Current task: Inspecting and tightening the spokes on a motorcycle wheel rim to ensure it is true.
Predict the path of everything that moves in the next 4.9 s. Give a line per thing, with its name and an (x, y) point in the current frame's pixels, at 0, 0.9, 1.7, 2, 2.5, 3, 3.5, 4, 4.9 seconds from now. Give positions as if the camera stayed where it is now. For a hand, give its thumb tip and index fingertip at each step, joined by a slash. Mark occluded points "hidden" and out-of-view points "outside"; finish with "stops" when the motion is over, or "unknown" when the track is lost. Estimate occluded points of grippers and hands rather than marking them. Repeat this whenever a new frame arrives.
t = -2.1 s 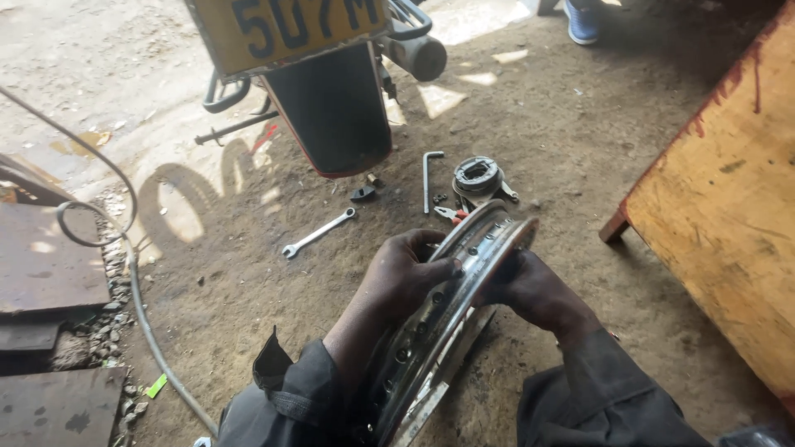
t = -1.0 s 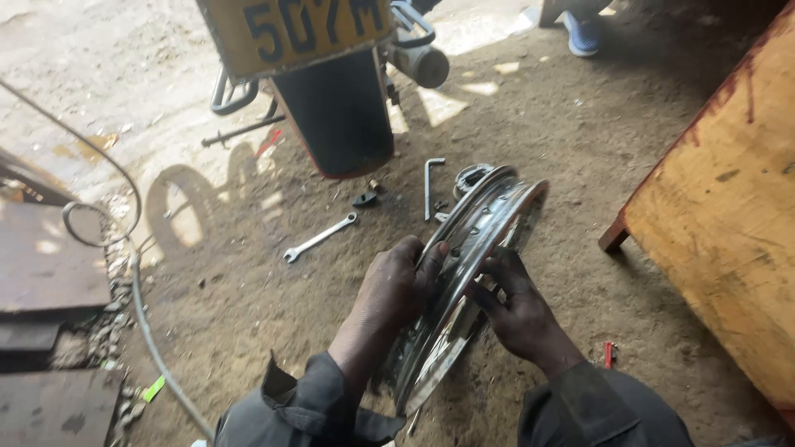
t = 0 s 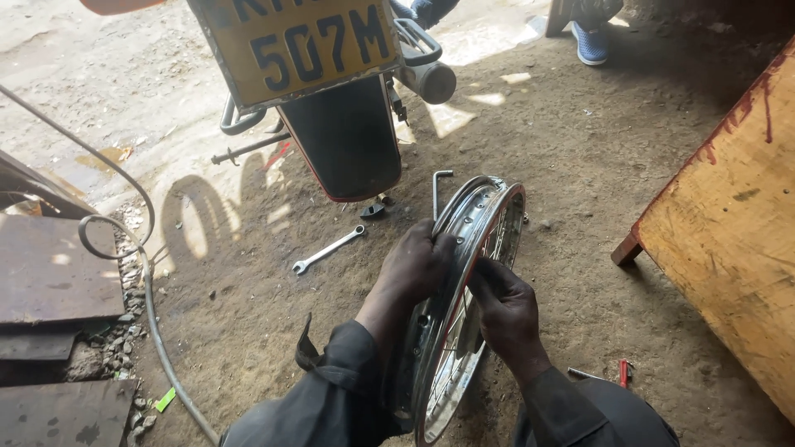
chrome spoked motorcycle wheel rim: (455, 310) (447, 315) (444, 310) (447, 317) (450, 326) (442, 325) (437, 329) (442, 330) (444, 338)
left hand: (447, 234)/(445, 236) (461, 246)/(452, 241) (458, 248)/(446, 245) (455, 254)/(440, 245) (448, 262)/(437, 249) (454, 250)/(449, 246) (445, 253)/(438, 245) (460, 257)/(451, 244) (458, 249)/(451, 245)
right hand: (464, 274)/(459, 262) (451, 272)/(457, 280) (469, 273)/(459, 253) (463, 272)/(451, 253) (463, 264)/(451, 261) (449, 286)/(444, 277) (431, 282)/(429, 278) (469, 269)/(469, 266) (473, 275)/(470, 276)

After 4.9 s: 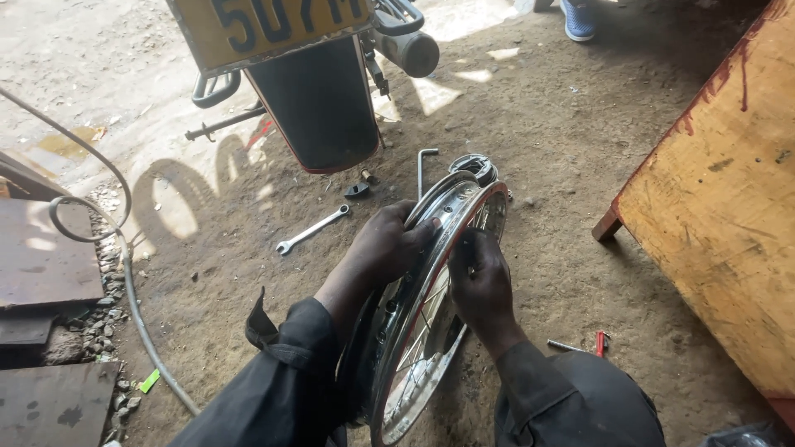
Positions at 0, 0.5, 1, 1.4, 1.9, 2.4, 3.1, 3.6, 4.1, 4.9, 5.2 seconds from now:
chrome spoked motorcycle wheel rim: (424, 309) (421, 308) (416, 310) (413, 316) (420, 321) (419, 311) (423, 310) (417, 316) (417, 319) (432, 287) (437, 281)
small round metal spoke wrench: hidden hidden hidden hidden hidden hidden hidden hidden (459, 273) (449, 283) (445, 287)
left hand: (437, 220)/(431, 217) (437, 227)/(433, 219) (431, 228)/(430, 218) (437, 259)/(439, 239) (427, 241)/(433, 232) (443, 235)/(441, 228) (443, 228)/(439, 218) (442, 245)/(439, 230) (437, 248)/(432, 235) (408, 281)/(414, 282) (431, 228)/(414, 239)
right hand: (453, 247)/(450, 248) (449, 242)/(444, 247) (432, 263)/(431, 252) (452, 277)/(445, 257) (429, 284)/(433, 260) (436, 266)/(454, 258) (434, 257)/(448, 245) (434, 273)/(439, 246) (452, 273)/(442, 255) (436, 280)/(434, 265) (414, 272)/(415, 261)

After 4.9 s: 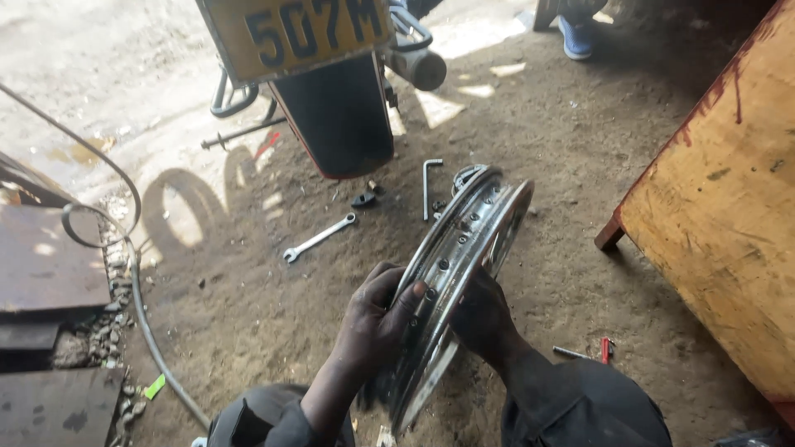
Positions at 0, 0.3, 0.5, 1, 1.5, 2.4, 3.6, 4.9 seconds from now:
chrome spoked motorcycle wheel rim: (447, 298) (452, 292) (448, 283) (452, 289) (449, 288) (448, 289) (431, 290) (451, 292)
small round metal spoke wrench: (463, 294) (459, 298) (465, 287) (478, 260) hidden hidden hidden hidden
left hand: (427, 290)/(431, 292) (447, 240)/(430, 252) (449, 223)/(438, 233) (450, 230)/(443, 231) (444, 236)/(434, 241) (453, 233)/(440, 243) (433, 236)/(420, 253) (459, 230)/(445, 243)
right hand: (451, 292)/(447, 277) (430, 283)/(430, 273) (436, 282)/(443, 275) (464, 257)/(460, 247) (454, 271)/(455, 259) (439, 268)/(444, 261) (429, 280)/(426, 265) (452, 274)/(446, 258)

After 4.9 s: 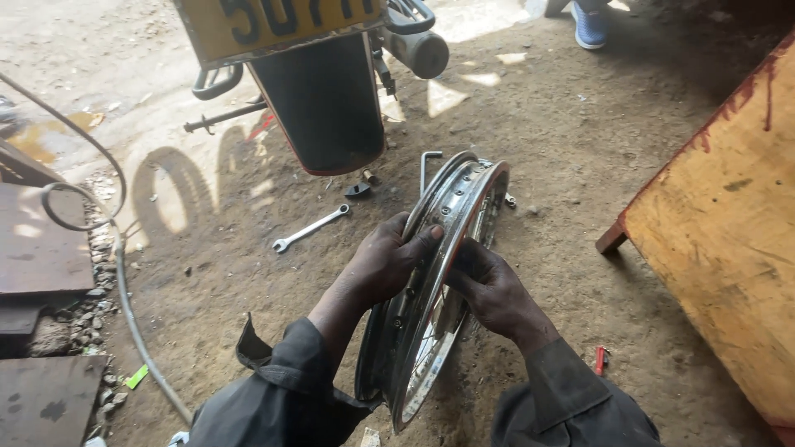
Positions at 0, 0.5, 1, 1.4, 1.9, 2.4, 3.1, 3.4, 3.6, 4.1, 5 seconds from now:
chrome spoked motorcycle wheel rim: (432, 292) (426, 293) (433, 291) (425, 291) (430, 288) (426, 294) (421, 299) (418, 300) (419, 302) (423, 294) (413, 308)
left hand: (443, 225)/(428, 238) (444, 231)/(430, 240) (245, 224)/(228, 207) (356, 231)/(365, 250) (437, 198)/(432, 208) (432, 213)/(435, 219) (432, 223)/(422, 220) (433, 230)/(423, 226) (432, 228)/(422, 225) (428, 234)/(418, 229) (426, 248)/(418, 235)
right hand: (434, 272)/(429, 254) (446, 269)/(435, 254) (448, 260)/(445, 238) (437, 265)/(427, 244) (435, 276)/(429, 266) (434, 259)/(424, 242) (435, 255)/(424, 252) (436, 248)/(425, 243) (441, 266)/(437, 252) (424, 273)/(419, 256) (429, 274)/(421, 272)

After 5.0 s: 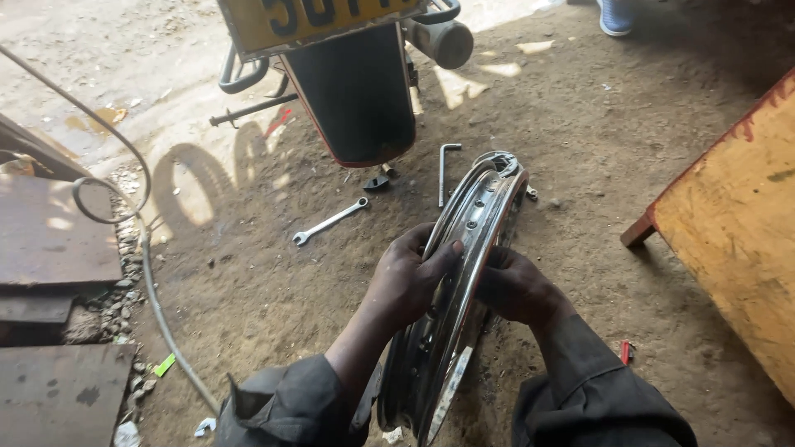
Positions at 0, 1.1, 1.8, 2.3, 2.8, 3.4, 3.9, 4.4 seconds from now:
chrome spoked motorcycle wheel rim: (450, 302) (447, 299) (454, 294) (472, 287) (473, 286) (474, 263) (460, 273) (484, 213)
small round metal spoke wrench: hidden hidden (490, 256) (503, 248) (498, 245) (533, 233) hidden hidden
left hand: (466, 242)/(455, 230) (463, 237)/(455, 223) (477, 219)/(468, 198) (496, 238)/(487, 190) (500, 238)/(494, 190) (502, 236)/(495, 191) (496, 232)/(492, 193) (498, 246)/(494, 209)
right hand: (464, 268)/(456, 266) (541, 253)/(552, 237) (483, 263)/(489, 266) (496, 254)/(498, 249) (493, 256)/(496, 246) (528, 251)/(522, 240) unknown

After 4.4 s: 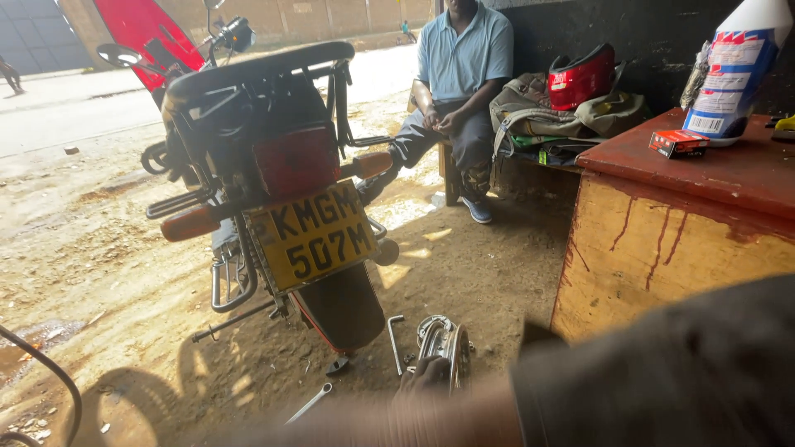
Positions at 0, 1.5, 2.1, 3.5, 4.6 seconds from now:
chrome spoked motorcycle wheel rim: (443, 366) (454, 429) outside outside (441, 444)
small round metal spoke wrench: hidden (556, 335) (467, 417) hidden (454, 415)
left hand: (459, 388)/(449, 362) (461, 415)/(446, 373) (465, 429)/(442, 382) unknown
right hand: (448, 307)/(449, 300) (579, 343)/(543, 322) (446, 409)/(435, 391) (447, 395)/(437, 389) (434, 413)/(448, 388)

